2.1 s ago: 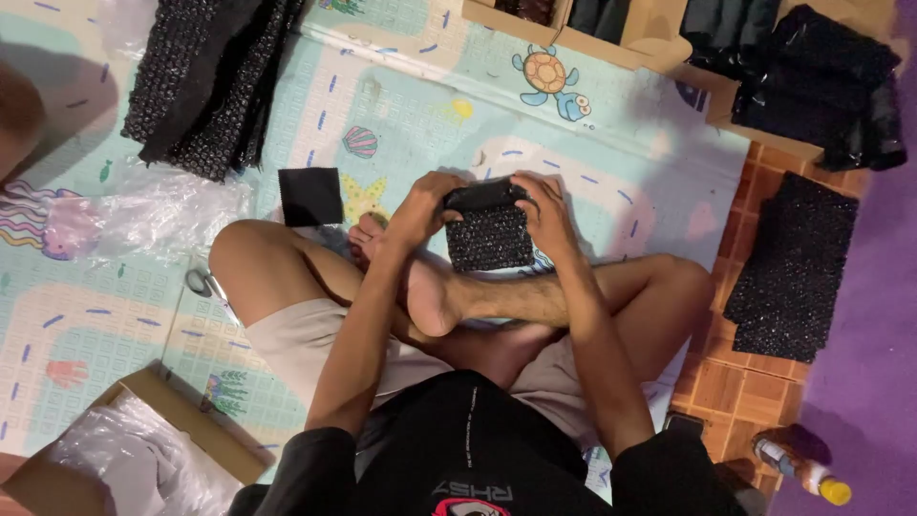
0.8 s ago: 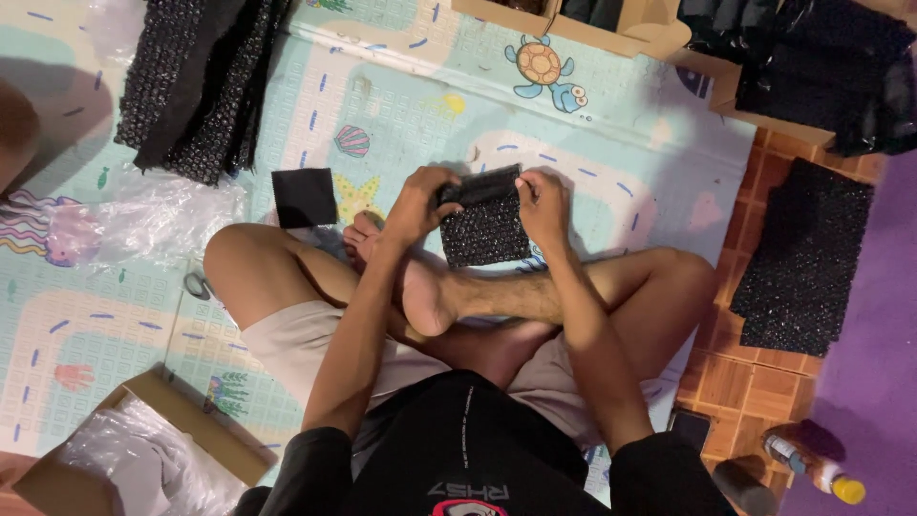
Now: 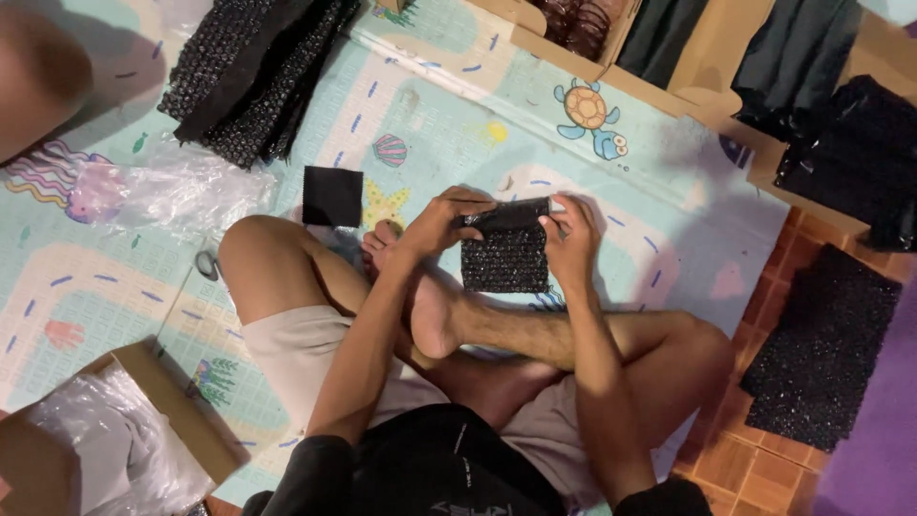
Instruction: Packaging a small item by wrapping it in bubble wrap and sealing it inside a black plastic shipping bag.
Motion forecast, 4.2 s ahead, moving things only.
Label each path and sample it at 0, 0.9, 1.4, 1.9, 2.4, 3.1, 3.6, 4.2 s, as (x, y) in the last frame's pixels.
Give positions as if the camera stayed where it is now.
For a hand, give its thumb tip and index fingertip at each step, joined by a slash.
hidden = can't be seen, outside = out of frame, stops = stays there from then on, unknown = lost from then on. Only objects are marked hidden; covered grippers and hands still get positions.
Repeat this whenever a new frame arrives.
left hand: (491, 238)/(497, 206) (482, 233)/(487, 186) (476, 219)/(477, 202) (486, 219)/(485, 196) (484, 218)/(487, 204) (480, 244)/(486, 209) (475, 233)/(483, 209) (468, 233)/(479, 222)
right hand: (544, 216)/(554, 196) (540, 223)/(536, 203) (540, 218)/(535, 201) (539, 223)/(536, 209) (536, 222)/(531, 216) (529, 243)/(533, 207) (532, 232)/(533, 210) (538, 236)/(536, 224)

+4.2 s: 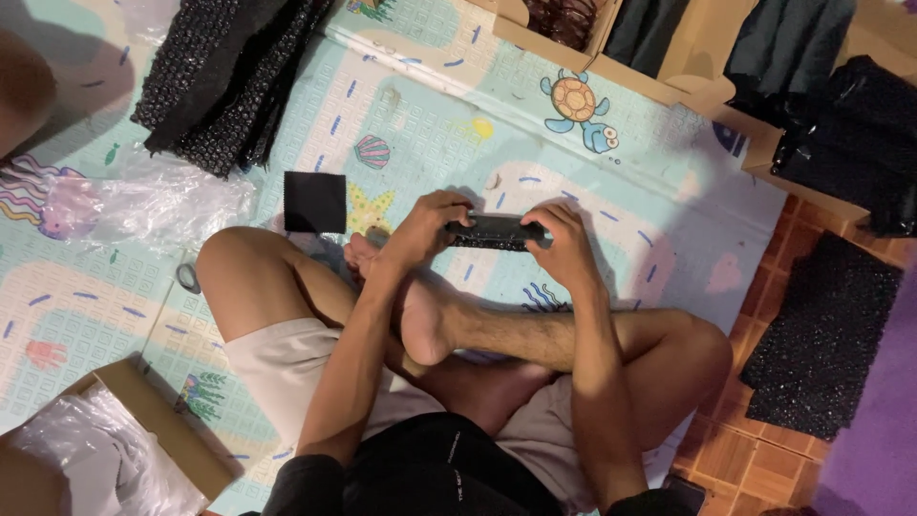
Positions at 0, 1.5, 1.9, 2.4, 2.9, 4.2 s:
small item in black bubble wrap: (493, 231) (523, 215) (520, 225) (523, 199) (538, 198) (490, 239)
left hand: (456, 236)/(466, 224) (497, 223)/(485, 201) (491, 249)/(488, 214) (488, 222)/(482, 214) (511, 226)/(504, 211) (444, 160)/(448, 164)
right hand: (528, 237)/(524, 225) (571, 205)/(560, 202) (563, 205)/(561, 200) (528, 219)/(551, 173) (542, 204)/(549, 185) (478, 263)/(477, 251)

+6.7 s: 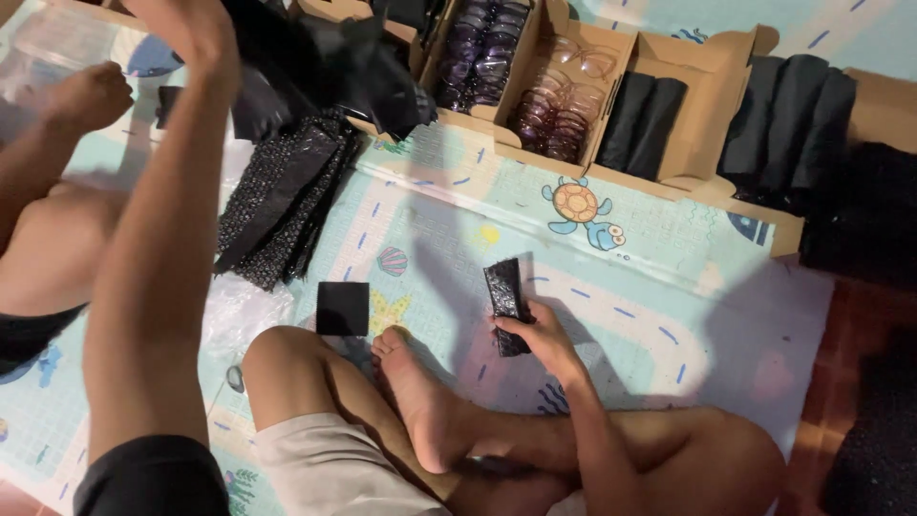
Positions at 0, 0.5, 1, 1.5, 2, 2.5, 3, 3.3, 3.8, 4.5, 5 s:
small item in black bubble wrap: (507, 305) (557, 291) (591, 299) (665, 314) (544, 320) (528, 336) (524, 344) (545, 332) (554, 318) (548, 320) (562, 325)
black plastic shipping bag: (269, 75) (446, 271) (499, 306) (538, 313) (458, 288) (458, 293) (458, 293) (458, 293) (470, 293) (472, 294) (494, 298)
left hand: outside (406, 225)/(415, 232) (428, 270)/(400, 247) (508, 337)/(502, 321) (463, 312)/(461, 294) (515, 297)/(526, 300) (515, 304)/(518, 298) (508, 302)/(513, 300) (522, 326)/(519, 311) (511, 320)/(517, 312) (540, 344)/(546, 342)
right hand: (494, 322)/(499, 314) (541, 299)/(538, 284) (564, 301)/(576, 299) (627, 313)/(650, 314) (528, 310)/(531, 306) (507, 336)/(510, 340) (517, 341)/(521, 330) (535, 327)/(540, 323) (548, 312)/(554, 308) (543, 317)/(553, 320) (551, 324)/(560, 326)

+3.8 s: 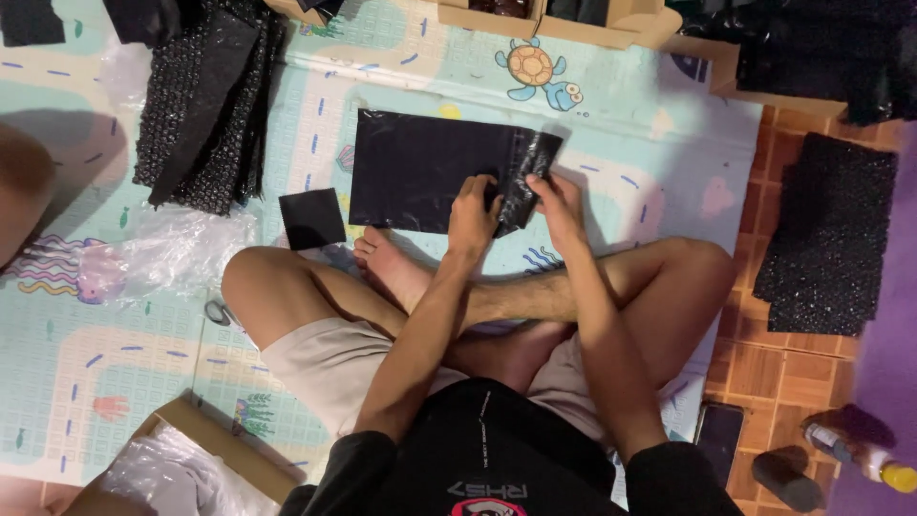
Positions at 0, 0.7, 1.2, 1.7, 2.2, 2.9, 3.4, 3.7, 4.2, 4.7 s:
black plastic shipping bag: (443, 173) (449, 168) (468, 173) (467, 158) (474, 147) (497, 155) (511, 141) (503, 143) (527, 161) (514, 164)
left hand: (499, 196)/(493, 183) (491, 187)/(495, 178) (522, 203)/(528, 200) (512, 201)/(520, 198) (512, 201)/(520, 195) (534, 213)/(537, 215) (497, 186)/(452, 174) (526, 191)/(487, 168) (539, 230)/(523, 195) (544, 206)/(513, 176)
right hand: (524, 173)/(526, 172) (516, 185)/(525, 189) (524, 192)/(532, 194) (522, 188)/(526, 180) (518, 187)/(529, 176) (520, 198)/(524, 187) (530, 181)/(532, 174) (530, 196)/(538, 191) (531, 204)/(534, 197) (571, 250)/(572, 244)

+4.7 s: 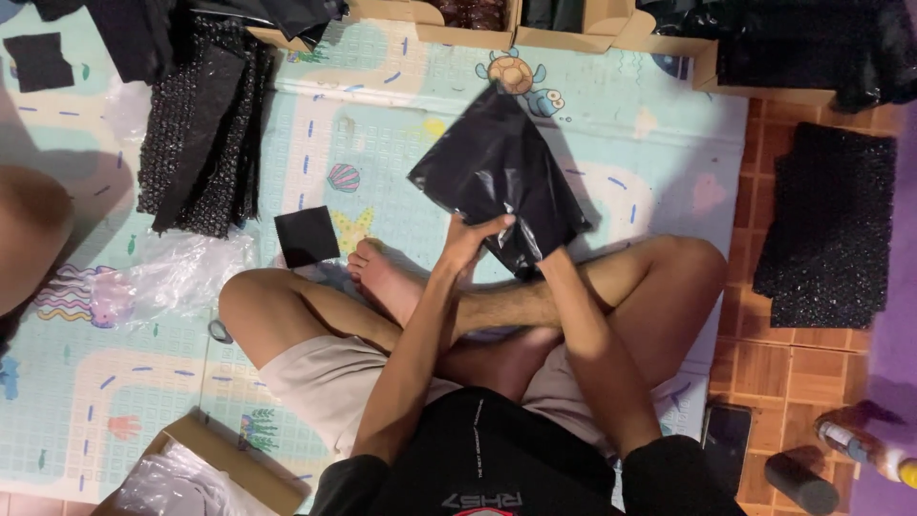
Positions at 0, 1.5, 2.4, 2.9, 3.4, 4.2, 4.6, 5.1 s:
black plastic shipping bag: (500, 175) (518, 199) (472, 187) (518, 209) (505, 217) (488, 184) (470, 194) (490, 236)
left hand: (529, 215)/(500, 187) (495, 195)/(485, 206) (424, 174)/(416, 185) (497, 196)/(479, 150) (497, 195)/(481, 157) (469, 133)/(459, 142) (432, 151)/(425, 166) (518, 204)/(492, 200)
right hand: (564, 257)/(565, 251) (574, 303)/(570, 295) (516, 229)/(517, 220) (548, 192)/(564, 136) (531, 202)/(531, 176) (536, 202)/(527, 172) (560, 250)/(559, 223) (525, 228)/(526, 176)

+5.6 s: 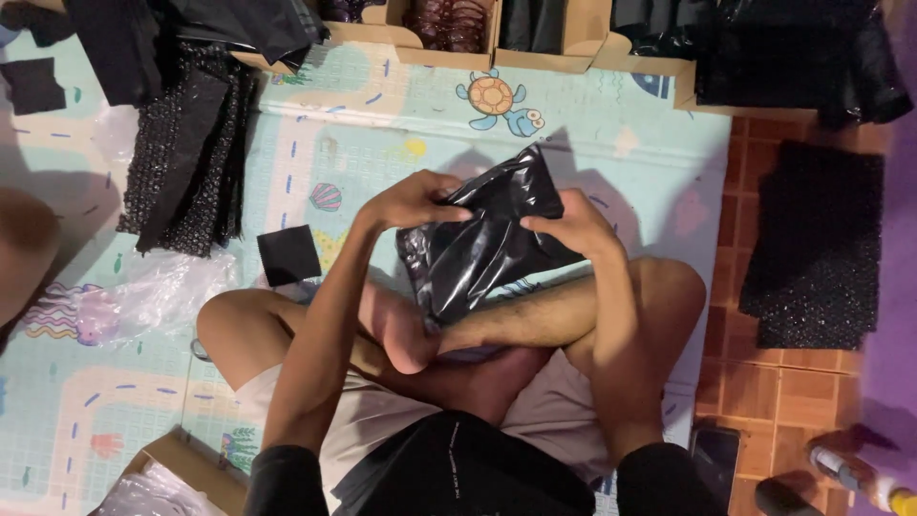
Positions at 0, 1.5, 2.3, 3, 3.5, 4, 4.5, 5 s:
black plastic shipping bag: (484, 235) (477, 194) (464, 202) (468, 207) (479, 221) (507, 227) (491, 229) (490, 224)
left hand: (475, 219)/(474, 207) (458, 234)/(443, 184) (448, 249)/(430, 189) (514, 174)/(520, 161) (514, 172)/(502, 169) (505, 180)/(494, 182) (465, 193)/(439, 179) (453, 187)/(458, 151)
right hand: (520, 222)/(528, 217) (526, 192)/(553, 173) (509, 198)/(522, 163) (514, 198)/(531, 163) (530, 206)/(532, 176) (551, 199)/(572, 160) (508, 180)/(529, 144) (525, 180)/(534, 126)

